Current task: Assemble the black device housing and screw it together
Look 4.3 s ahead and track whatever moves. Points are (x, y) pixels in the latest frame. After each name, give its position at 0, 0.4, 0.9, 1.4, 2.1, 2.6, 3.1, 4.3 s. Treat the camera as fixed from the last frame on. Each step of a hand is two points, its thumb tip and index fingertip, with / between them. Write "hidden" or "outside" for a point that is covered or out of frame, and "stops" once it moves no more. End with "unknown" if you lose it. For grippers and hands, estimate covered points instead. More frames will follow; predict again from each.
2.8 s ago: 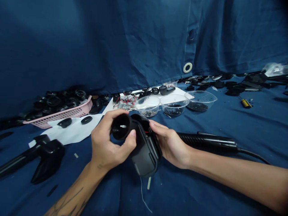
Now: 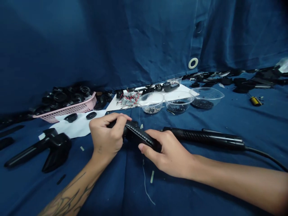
left hand: (123, 116)/(132, 121) (125, 116)/(133, 122) (128, 118)/(136, 124) (130, 117)/(138, 125) (131, 116)/(138, 124) (129, 114)/(139, 124) (129, 113)/(139, 124) (132, 114)/(139, 125)

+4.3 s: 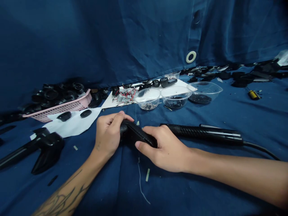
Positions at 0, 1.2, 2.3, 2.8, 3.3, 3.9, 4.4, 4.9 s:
black angled plastic device housing: (135, 133) (136, 133) (135, 133) (131, 132) (139, 141) (139, 141) (139, 141) (141, 139)
left hand: (125, 111)/(134, 122) (126, 112)/(134, 122) (124, 111)/(134, 121) (119, 117)/(130, 122) (125, 124)/(140, 129) (125, 124)/(138, 128) (128, 123)/(140, 127) (127, 122)/(139, 126)
right hand: (139, 144)/(148, 148) (139, 145)/(149, 148) (139, 147)/(150, 149) (135, 137)/(142, 139) (135, 128)/(134, 147) (136, 127)/(136, 150) (135, 126)/(137, 149) (136, 125)/(134, 145)

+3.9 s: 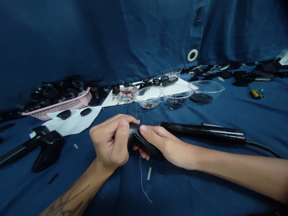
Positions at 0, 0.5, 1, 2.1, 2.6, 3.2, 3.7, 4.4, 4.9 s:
left hand: (126, 122)/(140, 126) (130, 121)/(141, 125) (129, 120)/(140, 124) (131, 121)/(142, 125) (134, 120)/(143, 126) stops

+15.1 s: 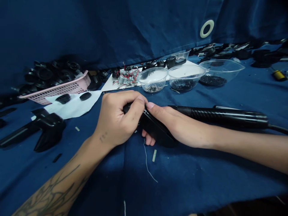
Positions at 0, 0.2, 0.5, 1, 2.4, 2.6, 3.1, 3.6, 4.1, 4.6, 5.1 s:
left hand: (144, 99)/(150, 112) (143, 99)/(150, 112) (143, 99)/(151, 111) (143, 100)/(151, 111) (144, 100)/(150, 114) (143, 100)/(150, 115) (145, 100)/(145, 118) (147, 100)/(145, 120) (146, 101)/(148, 118) (146, 101)/(145, 121) (148, 101)/(147, 118)
right hand: (144, 98)/(145, 135) (143, 98)/(146, 136) (143, 99)/(145, 135) (143, 99)/(145, 135) (143, 101)/(145, 135) (142, 102)/(144, 133) (142, 104)/(143, 133) (142, 104)/(144, 136) (142, 104)/(145, 136) (143, 103)/(138, 129) (143, 103)/(140, 131)

